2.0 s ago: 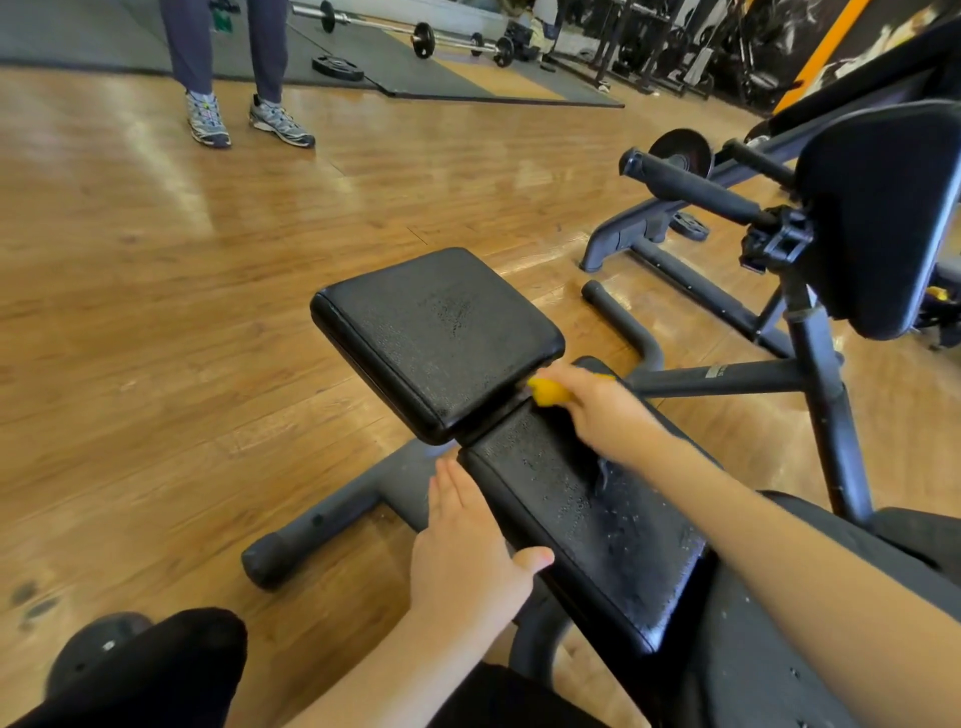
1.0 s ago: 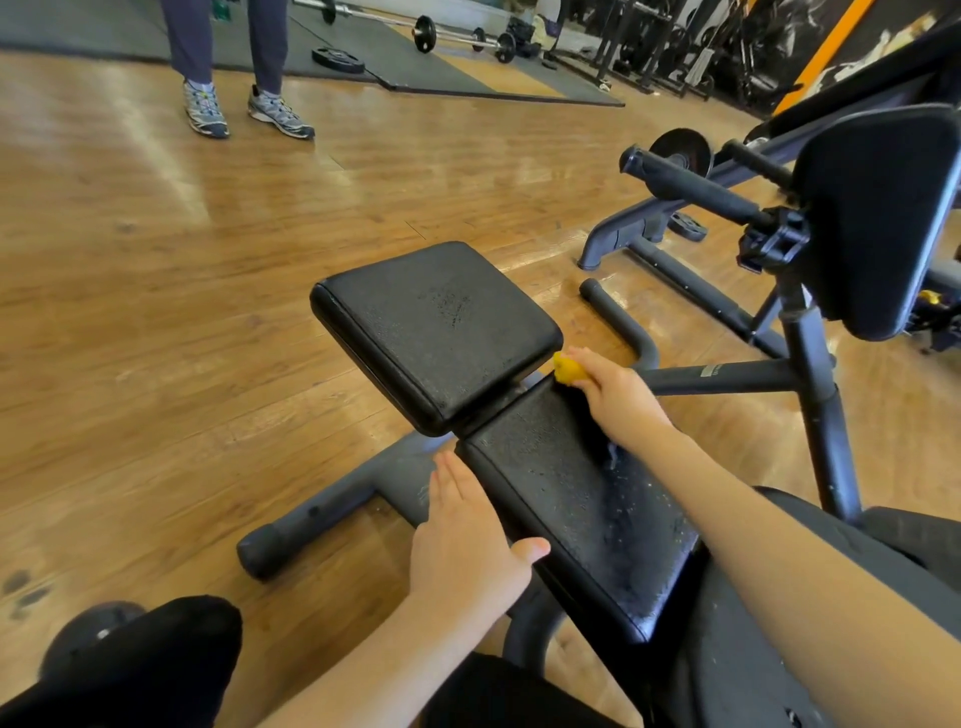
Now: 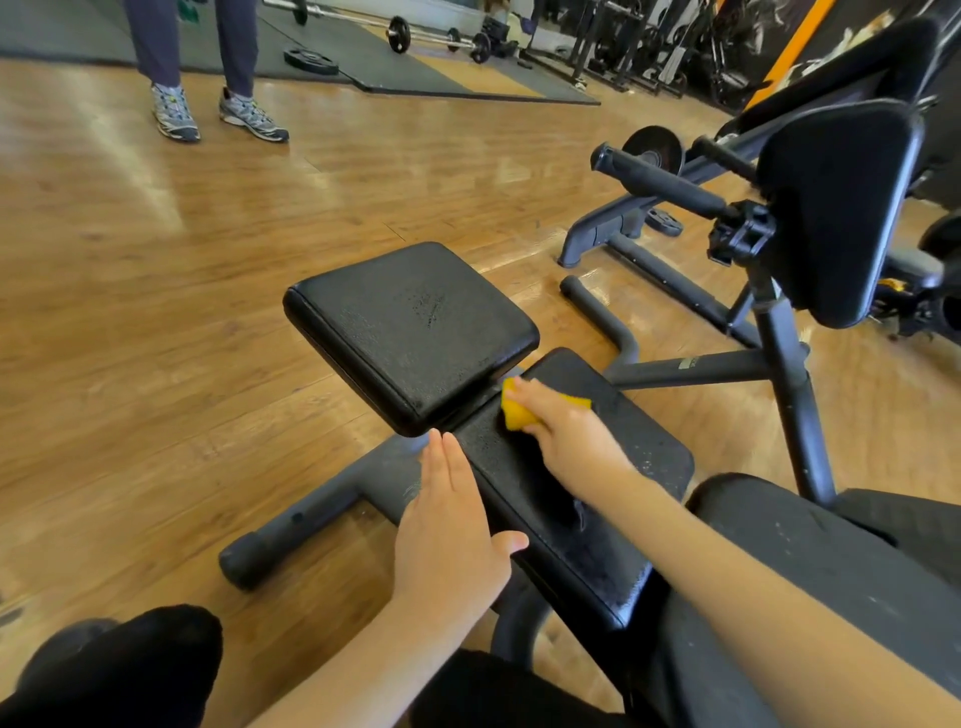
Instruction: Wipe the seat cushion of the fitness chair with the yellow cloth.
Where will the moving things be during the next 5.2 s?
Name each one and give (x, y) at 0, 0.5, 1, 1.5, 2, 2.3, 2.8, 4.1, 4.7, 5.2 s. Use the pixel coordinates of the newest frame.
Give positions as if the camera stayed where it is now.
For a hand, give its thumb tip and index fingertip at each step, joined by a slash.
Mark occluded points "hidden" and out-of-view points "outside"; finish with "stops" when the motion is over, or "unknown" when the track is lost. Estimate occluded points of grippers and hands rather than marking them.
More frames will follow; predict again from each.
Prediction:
yellow cleaning cloth: (526, 405) (586, 378) (541, 486) (577, 425) (592, 433) (602, 410) (606, 486) (602, 452) (583, 383) (613, 414)
left hand: (530, 524)/(442, 420) (528, 522)/(443, 419) (529, 523)/(448, 416) (528, 524)/(447, 418) (527, 524)/(448, 418) (528, 522)/(449, 416) (536, 536)/(451, 417) (530, 540)/(449, 421) stops
right hand: (531, 420)/(507, 380) (597, 390)/(581, 355) (550, 506)/(509, 463) (580, 440)/(568, 391) (604, 445)/(581, 406) (606, 428)/(595, 387) (614, 504)/(590, 454) (592, 468)/(593, 418) (578, 394)/(579, 360) (611, 429)/(601, 395)

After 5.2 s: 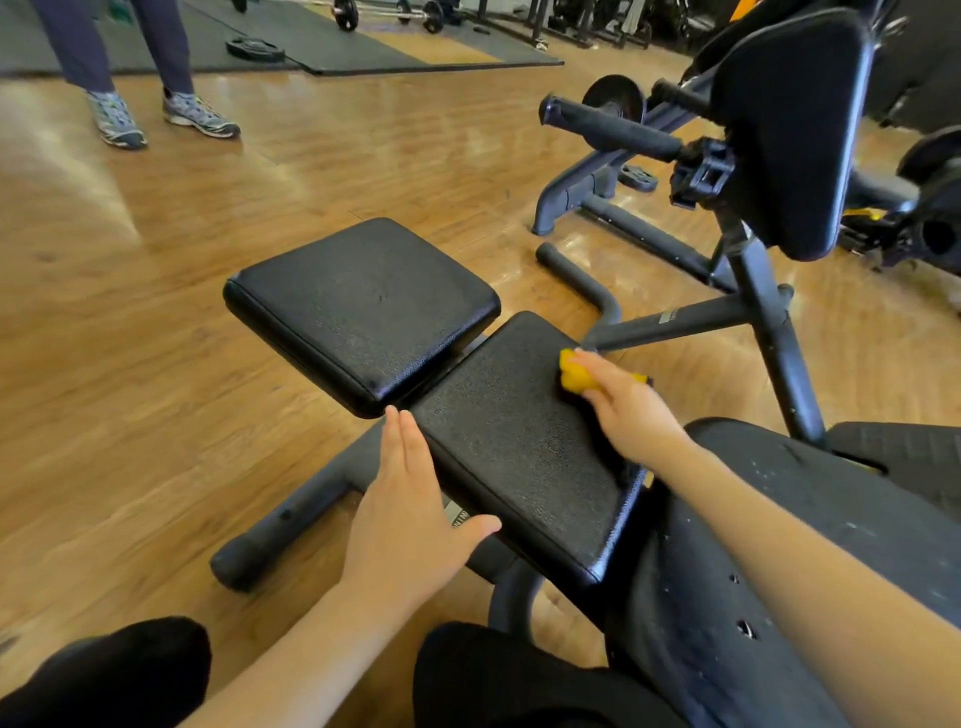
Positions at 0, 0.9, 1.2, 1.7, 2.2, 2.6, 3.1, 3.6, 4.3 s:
yellow cleaning cloth: (580, 372) (539, 304) (624, 364) (557, 319) (639, 369) (601, 422) (539, 524) (514, 493) (456, 445)
left hand: (500, 511)/(400, 397) (500, 508)/(399, 399) (504, 509)/(401, 399) (503, 506)/(405, 395) (502, 505)/(405, 395) (501, 505)/(406, 396) (492, 510)/(412, 390) (449, 528)/(409, 399) (436, 524)/(393, 404)
right hand: (578, 388)/(566, 354) (529, 308)/(533, 306) (614, 375)/(612, 360) (549, 331)/(553, 316) (625, 375)/(620, 364) (597, 436)/(603, 397) (526, 556)/(526, 479) (505, 519)/(514, 451) (440, 470)/(457, 400)

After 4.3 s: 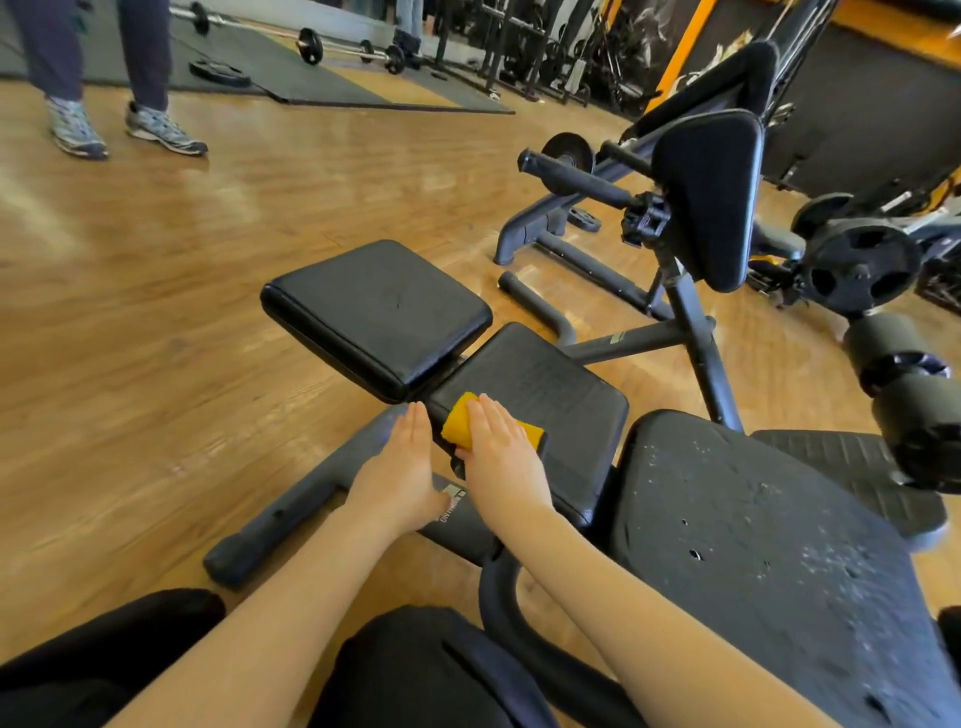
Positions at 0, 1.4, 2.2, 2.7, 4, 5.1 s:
yellow cleaning cloth: (470, 423) (508, 456) (443, 391) (484, 364) (728, 507) (785, 673)
left hand: (456, 487)/(419, 389) (478, 475)/(427, 378) (506, 457)/(415, 387) (503, 460)/(428, 392) (665, 617)/(624, 505) (653, 621)/(630, 504)
right hand: (457, 444)/(471, 386) (493, 485)/(500, 416) (431, 403)/(418, 374) (474, 385)/(471, 347) (744, 509)/(712, 473) (778, 691)/(750, 635)

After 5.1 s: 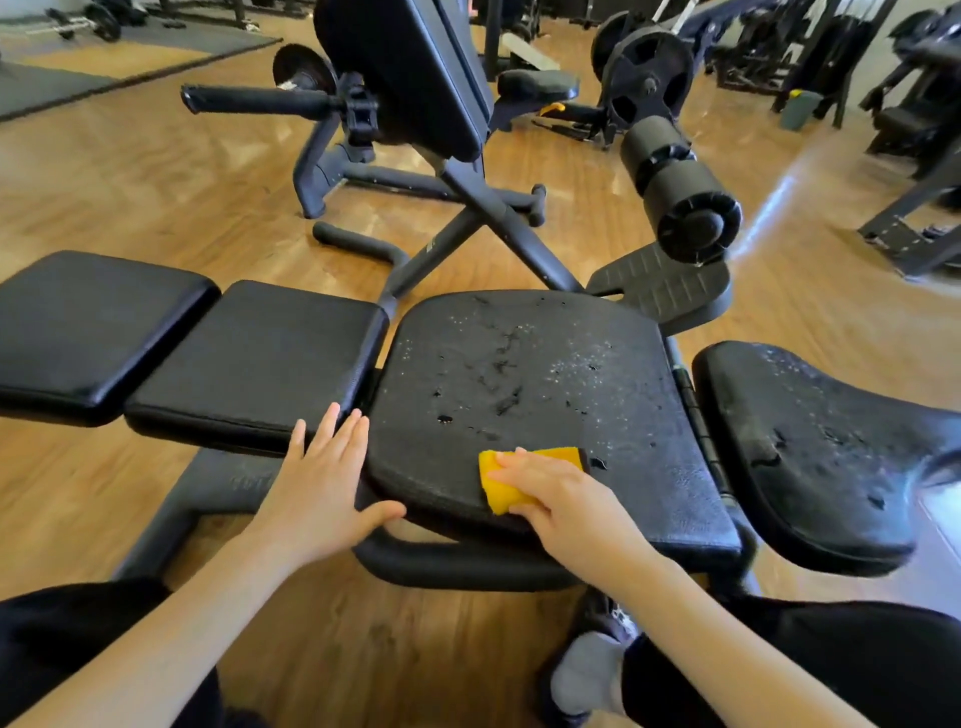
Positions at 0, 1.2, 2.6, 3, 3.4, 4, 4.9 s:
yellow cleaning cloth: (514, 477) (423, 306) (464, 289) (462, 381) (473, 458) (488, 293) (520, 411)
left hand: (408, 493)/(368, 404) (411, 499)/(363, 399) (420, 485)/(382, 393) stops
right hand: (509, 494)/(483, 463) (416, 314)/(414, 293) (459, 296)/(454, 285) (458, 394)/(446, 357) (469, 475)/(443, 437) (488, 299)/(482, 288) (501, 432)/(500, 385)

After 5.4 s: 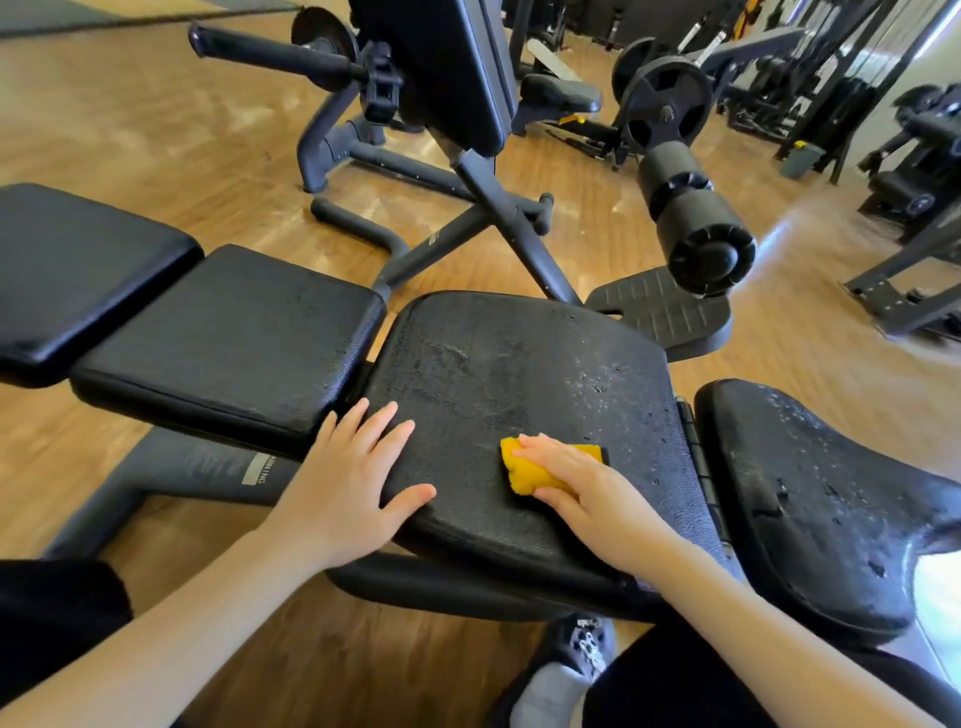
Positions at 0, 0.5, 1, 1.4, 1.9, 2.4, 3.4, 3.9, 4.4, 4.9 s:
yellow cleaning cloth: (535, 464) (545, 316) (553, 326) (586, 463) (597, 480) (590, 325) (649, 498) (638, 420) (631, 329) (658, 446)
left hand: (438, 475)/(416, 406) (430, 462)/(424, 423) (425, 462)/(423, 420) (422, 465)/(426, 416) (434, 456)/(423, 416) (423, 451)/(422, 417) (422, 449)/(427, 412) (424, 447)/(423, 416) stops
right hand: (530, 483)/(509, 438) (539, 326)/(539, 302) (549, 340)/(550, 308) (578, 481)/(568, 426) (596, 500)/(580, 448) (588, 335)/(591, 308) (645, 519)/(637, 463) (637, 434)/(630, 399) (630, 336)/(632, 314) (659, 465)/(659, 423)

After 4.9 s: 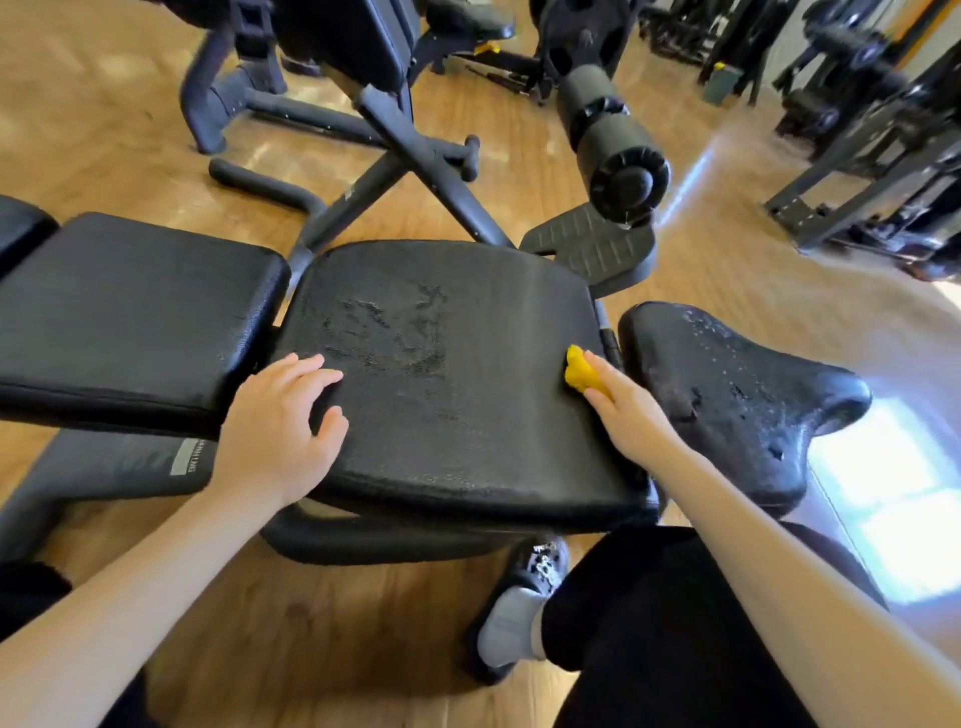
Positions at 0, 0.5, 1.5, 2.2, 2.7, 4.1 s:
yellow cleaning cloth: (581, 371) (605, 452) (346, 426) (567, 396) (310, 376) (478, 320)
left hand: (340, 405)/(337, 375) (332, 412)/(330, 373) (332, 491)/(253, 373) (334, 475)/(270, 353) (335, 481)/(257, 347) (351, 466)/(280, 351)
right hand: (583, 389)/(581, 349) (605, 466)/(589, 439) (348, 447)/(313, 400) (565, 416)/(551, 373) (305, 392)/(282, 352) (471, 335)/(467, 303)

